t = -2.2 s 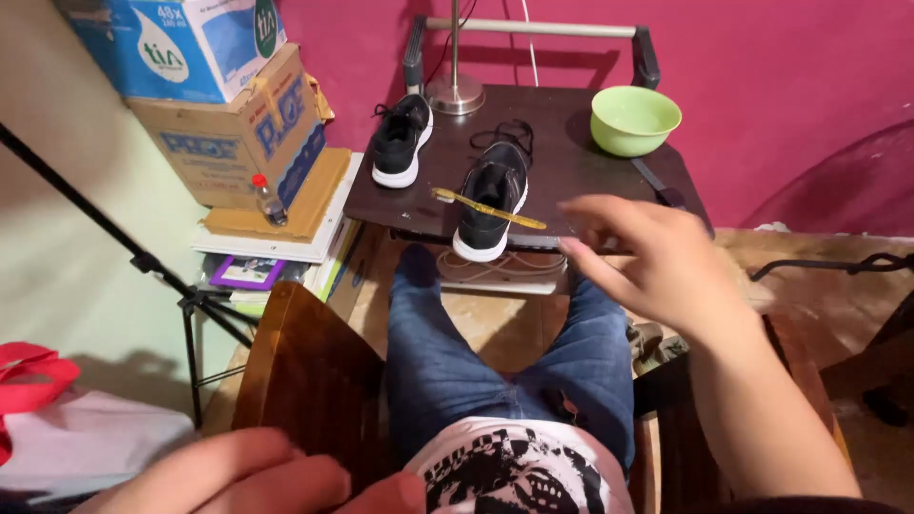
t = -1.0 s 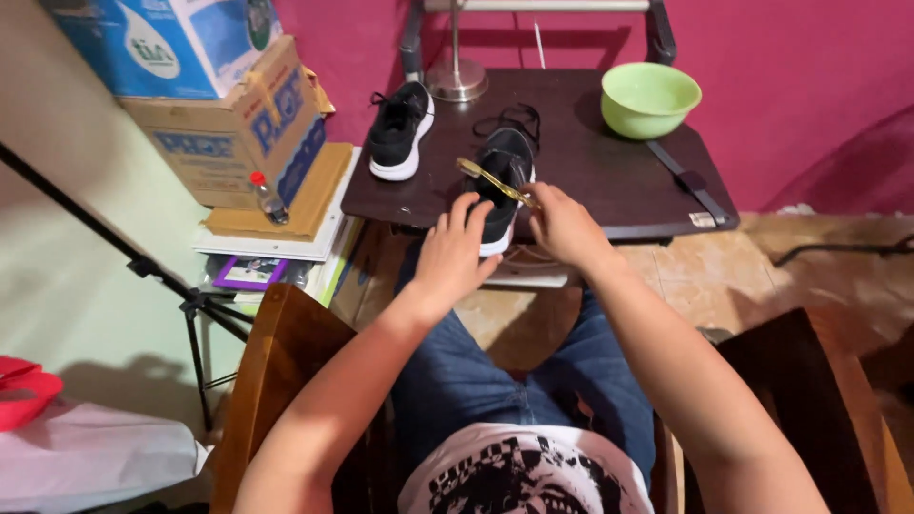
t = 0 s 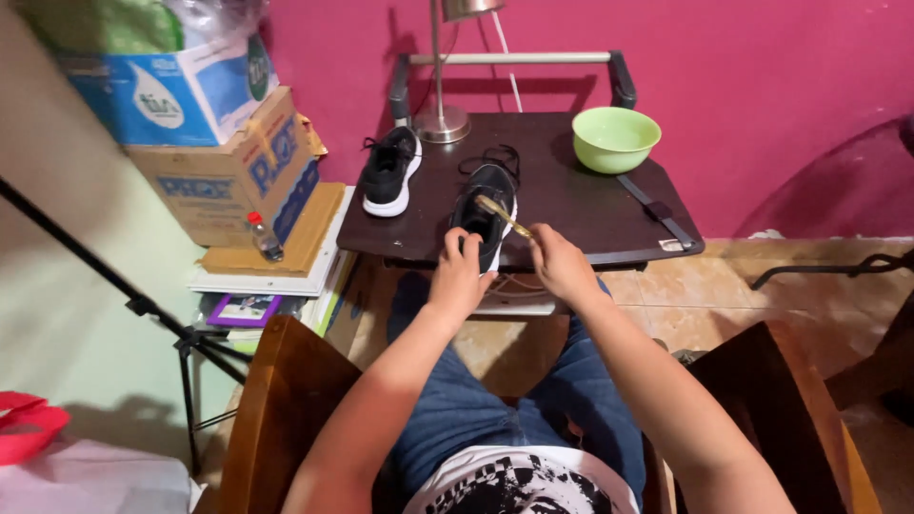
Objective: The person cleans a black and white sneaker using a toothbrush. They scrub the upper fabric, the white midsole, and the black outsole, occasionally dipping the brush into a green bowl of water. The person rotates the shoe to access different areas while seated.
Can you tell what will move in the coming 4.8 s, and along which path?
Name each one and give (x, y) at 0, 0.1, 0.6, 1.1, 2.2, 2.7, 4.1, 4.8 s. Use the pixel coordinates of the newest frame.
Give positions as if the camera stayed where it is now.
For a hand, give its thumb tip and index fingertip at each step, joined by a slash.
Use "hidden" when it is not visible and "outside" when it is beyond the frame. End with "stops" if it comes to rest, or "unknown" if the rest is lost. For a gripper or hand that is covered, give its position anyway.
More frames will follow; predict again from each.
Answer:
black unlaced sneaker with white sole: (483, 214) (481, 214) (485, 220) (487, 220) (488, 216) (488, 217) (487, 219) (491, 232)
yellow toothbrush: (514, 224) (509, 237) (520, 246) (521, 239) (519, 232) (516, 236) (520, 238) (512, 274)
left hand: (492, 276)/(477, 243) (493, 275)/(475, 239) (491, 281)/(472, 242) (493, 280)/(475, 243) (493, 278)/(473, 246) (492, 279)/(472, 248) (492, 277)/(471, 249) (479, 287)/(443, 272)
right hand: (531, 243)/(530, 231) (530, 251)/(524, 238) (537, 261)/(534, 246) (537, 257)/(534, 246) (537, 253)/(532, 242) (536, 255)/(533, 243) (537, 257)/(535, 244) (530, 285)/(520, 272)

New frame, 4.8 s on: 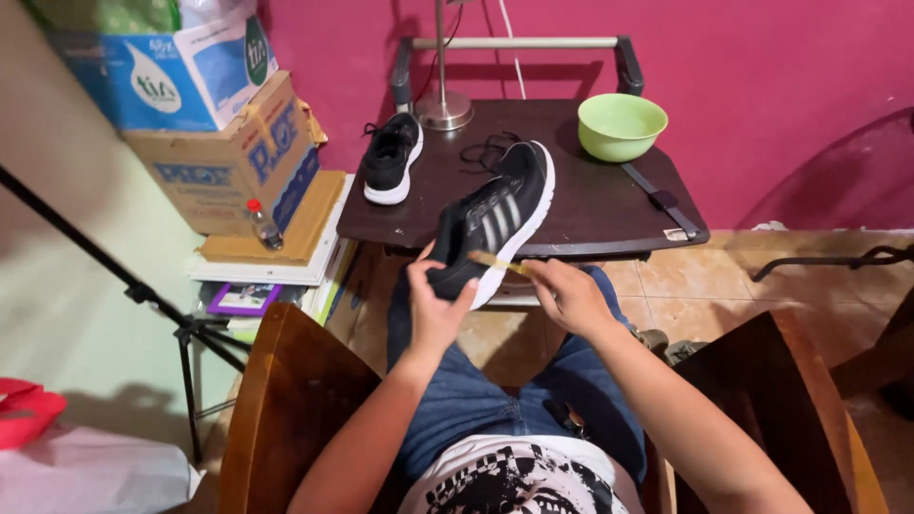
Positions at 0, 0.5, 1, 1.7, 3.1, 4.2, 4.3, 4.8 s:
black unlaced sneaker with white sole: (493, 224) (500, 222) (492, 224) (483, 217) (499, 198) (518, 213) stops
yellow toothbrush: (514, 267) (546, 218) (545, 216) (552, 217) (567, 214) (578, 203) (544, 233) (533, 263)
left hand: (480, 281)/(444, 265) (483, 285)/(443, 274) (461, 281)/(423, 268) (456, 281)/(409, 266) (471, 256)/(423, 248) (476, 280)/(427, 259) stops
right hand: (532, 279)/(522, 265) (567, 254)/(555, 228) (576, 253)/(561, 228) (583, 254)/(565, 232) (593, 259)/(582, 231) (604, 244)/(595, 214) (574, 275)/(558, 247) (565, 292)/(545, 267)

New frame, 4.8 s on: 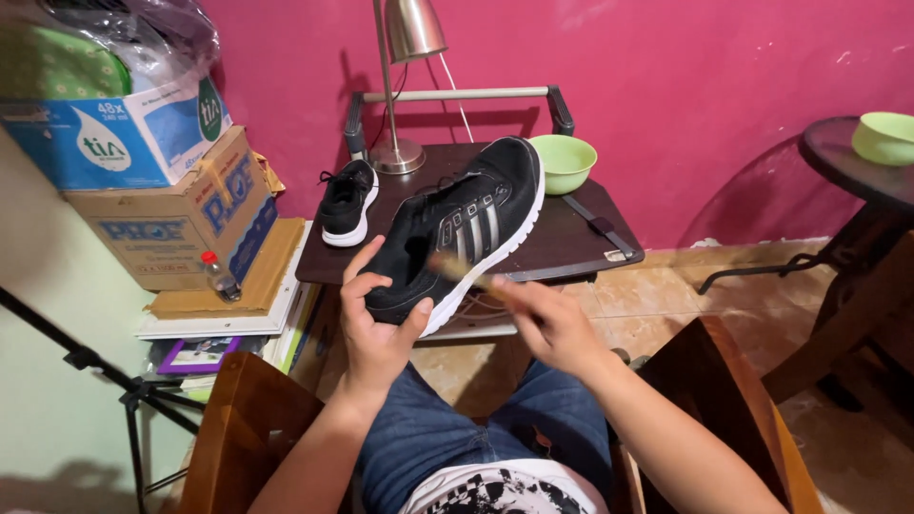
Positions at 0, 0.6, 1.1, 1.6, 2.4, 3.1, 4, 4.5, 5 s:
black unlaced sneaker with white sole: (456, 236) (451, 232) (445, 234) (427, 238) (418, 237) (441, 234) (433, 235) (438, 232) (442, 233)
yellow toothbrush: (480, 281) (504, 236) (494, 252) (496, 256) (517, 244) (466, 270) (476, 257) (450, 275) (506, 213)
left hand: (429, 297)/(386, 284) (424, 283)/(383, 270) (410, 284)/(381, 280) (387, 290)/(361, 287) (382, 299)/(352, 297) (412, 292)/(375, 285) (387, 270)/(378, 264) (382, 274)/(384, 255) (388, 264)/(391, 246)
right hand: (512, 305)/(490, 284) (532, 276)/(517, 247) (521, 288)/(506, 262) (523, 282)/(505, 264) (545, 281)/(527, 260) (511, 294)/(491, 274) (509, 281)/(488, 259) (494, 294)/(472, 276) (525, 243)/(517, 223)

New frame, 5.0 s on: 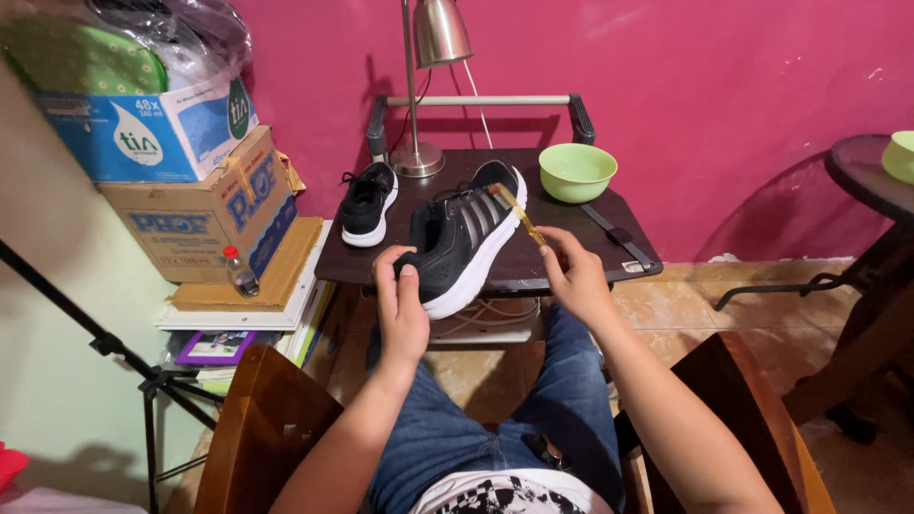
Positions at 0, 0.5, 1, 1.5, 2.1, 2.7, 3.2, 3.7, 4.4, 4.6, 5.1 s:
black unlaced sneaker with white sole: (463, 238) (459, 211) (456, 210) (457, 217) (451, 217) (451, 217) (450, 214) (464, 214) (471, 263) (483, 281) (484, 291)
yellow toothbrush: (526, 221) (555, 163) (595, 166) (581, 178) (608, 159) (599, 165) (606, 167) (600, 138) (573, 257) (568, 297) (569, 285)
left hand: (407, 267)/(412, 250) (429, 242)/(408, 236) (434, 245)/(409, 237) (433, 254)/(409, 243) (426, 256)/(403, 250) (428, 256)/(400, 252) (420, 255)/(394, 252) (443, 270)/(403, 266) (466, 355)/(432, 367) (480, 383)/(439, 386) (484, 376)/(427, 347)
right hand: (544, 252)/(536, 231) (567, 193)/(569, 181) (611, 171)/(604, 167) (596, 180)/(594, 183) (614, 179)/(614, 174) (606, 187)/(607, 175) (608, 183)/(611, 177) (598, 178)/(598, 158) (508, 311)/(528, 297) (494, 352)/(523, 329) (495, 357)/(526, 334)

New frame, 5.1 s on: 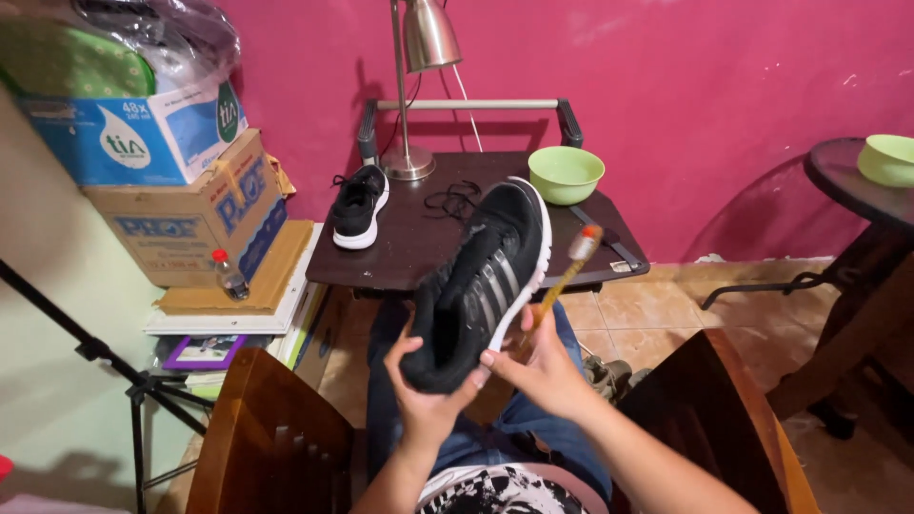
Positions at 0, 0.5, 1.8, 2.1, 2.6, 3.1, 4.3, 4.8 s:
black unlaced sneaker with white sole: (478, 288) (442, 267) (465, 277) (462, 279) (467, 282) (462, 279) (471, 296) (471, 298)
yellow toothbrush: (563, 281) (530, 253) (539, 266) (538, 272) (532, 288) (521, 282) (509, 295) (508, 311)
left hand: (480, 372)/(422, 344) (440, 359)/(367, 326) (463, 355)/(407, 327) (459, 360)/(404, 335) (459, 365)/(409, 345) (460, 358)/(401, 334) (466, 359)/(410, 323) (468, 359)/(412, 320)
right hand: (490, 354)/(520, 331) (560, 289)/(555, 315) (569, 309)/(555, 284) (567, 312)/(554, 288) (565, 317)/(549, 300) (548, 317)/(535, 296) (544, 330)/(530, 308) (544, 332)/(526, 317)

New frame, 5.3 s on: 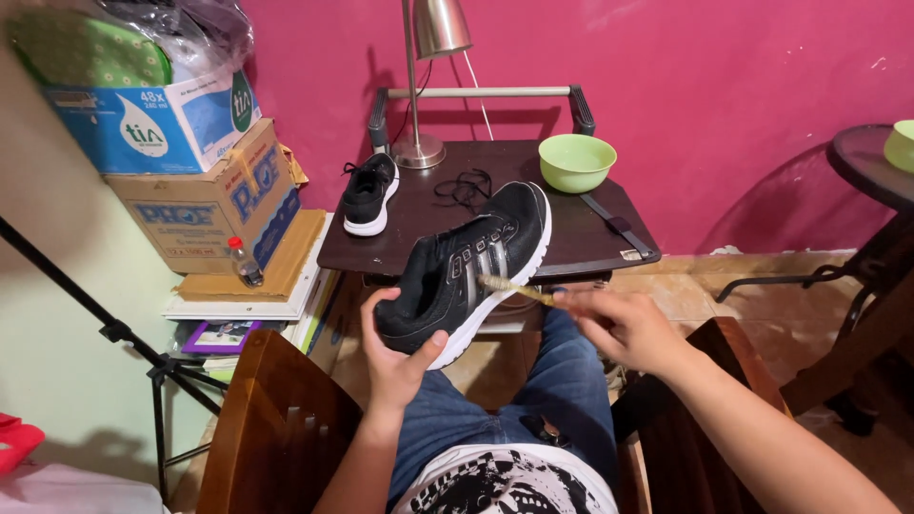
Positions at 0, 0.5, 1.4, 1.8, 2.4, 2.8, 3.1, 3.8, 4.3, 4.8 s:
black unlaced sneaker with white sole: (466, 274) (463, 276) (465, 264) (479, 263) (480, 250) (462, 272) (475, 286) (467, 278) stops
yellow toothbrush: (526, 291) (524, 300) (545, 256) (556, 251) (525, 264) (503, 277) (497, 293) (495, 301) (502, 275) (503, 290)
left hand: (451, 334)/(397, 293) (450, 329)/(399, 293) (464, 345)/(402, 312) (469, 347)/(421, 322) (465, 318)/(418, 279) (444, 334)/(396, 295) (448, 337)/(407, 294) (426, 318)/(398, 287) stops
right hand: (574, 314)/(555, 299) (565, 320)/(544, 307) (584, 299)/(569, 276) (589, 292)/(575, 269) (558, 302)/(547, 279) (536, 312)/(522, 288) (531, 323)/(517, 302) (539, 325)/(520, 306) (541, 310)/(524, 287) (543, 320)/(529, 301)

